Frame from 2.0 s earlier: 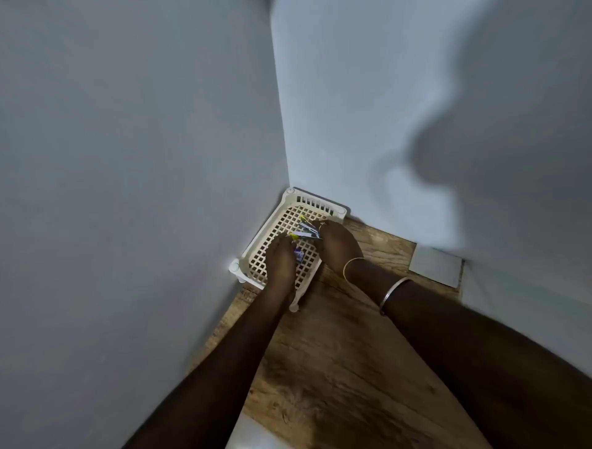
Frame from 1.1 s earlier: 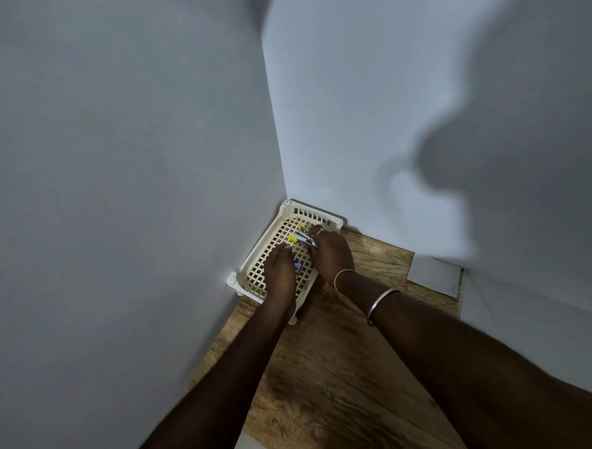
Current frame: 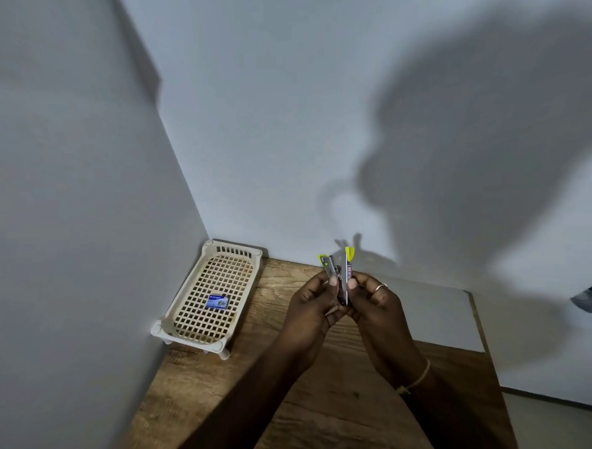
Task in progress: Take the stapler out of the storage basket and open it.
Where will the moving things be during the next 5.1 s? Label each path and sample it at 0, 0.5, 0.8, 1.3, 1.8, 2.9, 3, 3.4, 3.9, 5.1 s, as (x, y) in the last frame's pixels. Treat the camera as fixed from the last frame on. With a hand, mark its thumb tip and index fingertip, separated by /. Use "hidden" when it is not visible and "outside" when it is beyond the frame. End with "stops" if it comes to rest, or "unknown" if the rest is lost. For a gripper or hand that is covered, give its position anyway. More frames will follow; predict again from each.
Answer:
metal stapler with yellow tips: (339, 274) (369, 279) (379, 284) (375, 271) (378, 277) (371, 287) (372, 287) (354, 266) (350, 266) (352, 332)
left hand: (337, 283)/(348, 275) (360, 282)/(369, 279) (356, 261)/(364, 260) (362, 241)/(375, 233) (369, 249)/(379, 238) (360, 284)/(368, 263) (360, 284)/(368, 263) (346, 252)/(362, 232) (340, 249)/(355, 232) (342, 307)/(341, 311)
right hand: (349, 281)/(338, 273) (374, 293)/(373, 279) (379, 297)/(387, 283) (363, 310)/(385, 280) (383, 237)/(374, 218) (366, 262)/(370, 260) (369, 262)/(373, 262) (354, 272)/(368, 269) (370, 267)/(356, 255) (363, 355)/(365, 356)

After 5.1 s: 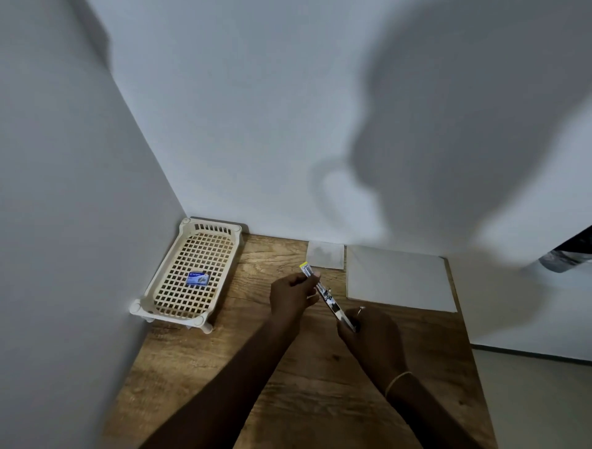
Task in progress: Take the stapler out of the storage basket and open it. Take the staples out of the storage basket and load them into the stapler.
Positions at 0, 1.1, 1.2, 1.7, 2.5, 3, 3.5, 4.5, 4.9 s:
metal stapler with yellow tips: (329, 299) (326, 328) (326, 329) (317, 328) stops
small blue staple box: (197, 279) (197, 279) (197, 279) (197, 279) (191, 278) (192, 275) (225, 232) (296, 240) (298, 244)
left hand: (320, 276)/(319, 280) (319, 311)/(311, 318) (319, 311)/(311, 319) (238, 253)/(242, 257) (174, 286)/(181, 275) (178, 285)/(185, 274) (215, 241)/(209, 222) (295, 242)/(294, 235) (298, 249)/(295, 239)
right hand: (339, 320)/(342, 321) (335, 347)/(337, 348) (332, 348)/(338, 349) (295, 270)/(298, 262) (201, 284)/(202, 271) (204, 278)/(205, 271) (234, 246)/(243, 225) (304, 260)/(311, 244) (314, 261)/(311, 259)

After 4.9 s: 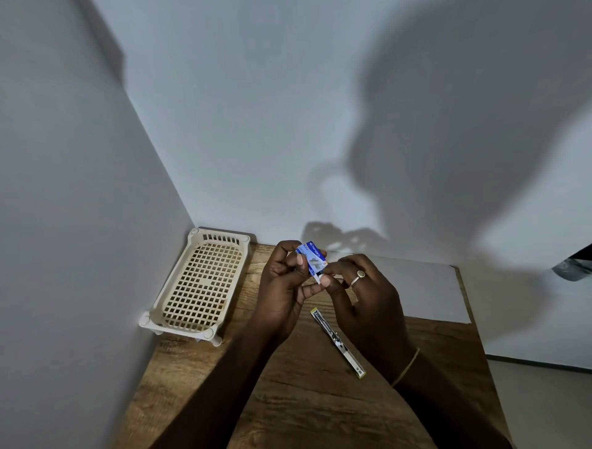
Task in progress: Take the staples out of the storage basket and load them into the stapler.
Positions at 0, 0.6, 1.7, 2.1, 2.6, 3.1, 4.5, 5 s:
small blue staple box: (313, 258) (313, 260) (309, 263) (311, 266) (310, 272) (312, 278) (316, 282) (317, 284)
strip of staples: hidden hidden hidden hidden hidden hidden (339, 284) (357, 301)
left hand: (311, 262)/(308, 252) (310, 266)/(311, 251) (308, 265)/(306, 257) (309, 267)/(306, 262) (305, 271)/(306, 266) (306, 275)/(309, 269) (307, 281)/(307, 268) (310, 284)/(309, 269)
right hand: (328, 275)/(325, 272) (325, 289)/(332, 286) (327, 278)/(330, 280) (324, 282)/(326, 283) (323, 290)/(330, 292) (332, 295)/(343, 296) (343, 293)/(348, 291) (352, 287)/(348, 292)

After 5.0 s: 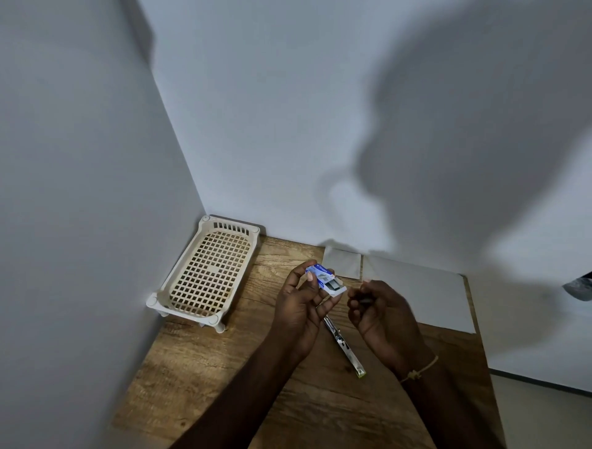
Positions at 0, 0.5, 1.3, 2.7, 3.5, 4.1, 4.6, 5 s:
small blue staple box: (326, 280) (320, 273) (323, 272) (310, 262) (215, 265) (213, 280) stops
left hand: (319, 279)/(319, 264) (317, 275)/(314, 260) (320, 274)/(320, 260) (307, 264)/(304, 249) (204, 268)/(210, 260) (205, 288)/(206, 275) (255, 274)/(258, 257) (310, 314)/(313, 300)
right hand: (361, 285)/(357, 290) (326, 287)/(333, 274) (346, 289)/(343, 267) (317, 277)/(324, 265) (216, 269)/(225, 265) (221, 278)/(225, 280) (279, 273)/(292, 265) (334, 327)/(347, 323)

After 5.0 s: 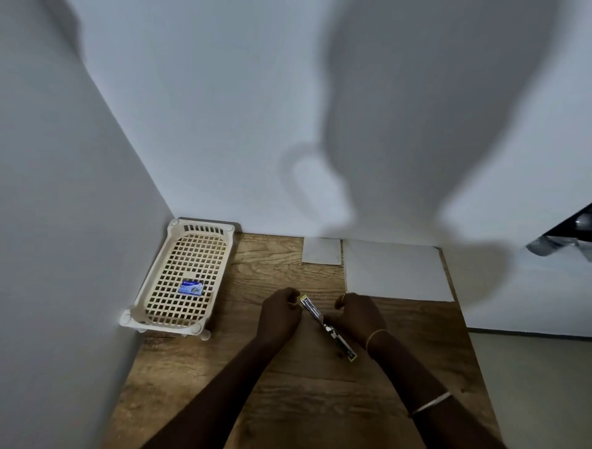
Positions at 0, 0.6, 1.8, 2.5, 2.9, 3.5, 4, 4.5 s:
metal stapler with yellow tips: (328, 329) (326, 320) (335, 300) (330, 252) (333, 253) (334, 265) (339, 273) (343, 275)
strip of staples: hidden hidden hidden hidden hidden (333, 219) (331, 237) (334, 239)
left hand: (296, 307)/(298, 293) (307, 326)/(310, 316) (325, 287)/(335, 289) (317, 233)/(332, 234) (322, 232)/(336, 234) (325, 240)/(342, 243) (332, 246)/(348, 250) (336, 249)/(351, 253)
right hand: (322, 317)/(334, 310) (328, 319)/(329, 317) (335, 289)/(328, 284) (369, 303)/(358, 304) (363, 228)/(362, 227) (341, 217)/(337, 212) (342, 226)/(328, 227) (345, 222)/(330, 226)

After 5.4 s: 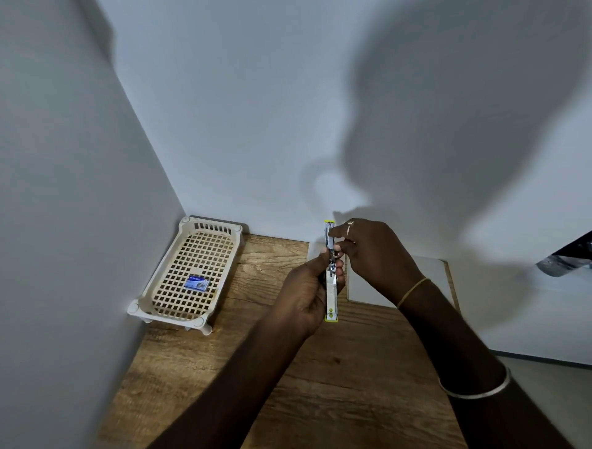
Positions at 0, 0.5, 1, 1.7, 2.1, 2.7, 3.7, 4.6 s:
metal stapler with yellow tips: (331, 269) (331, 270) (330, 283) (314, 274) (314, 254) (338, 229) (326, 237) (330, 223)
left hand: (333, 253)/(347, 256) (331, 253)/(347, 259) (333, 271)/(343, 271) (309, 270)/(319, 267) (313, 252)/(322, 248) (337, 240)/(338, 235) (342, 247)/(335, 230) (343, 239)/(345, 236)
right hand: (347, 246)/(328, 233) (347, 238)/(337, 236) (341, 267)/(327, 269) (349, 278)/(331, 263) (337, 263)/(335, 247) (365, 201)/(360, 187) (337, 228)/(333, 215) (324, 217)/(318, 218)

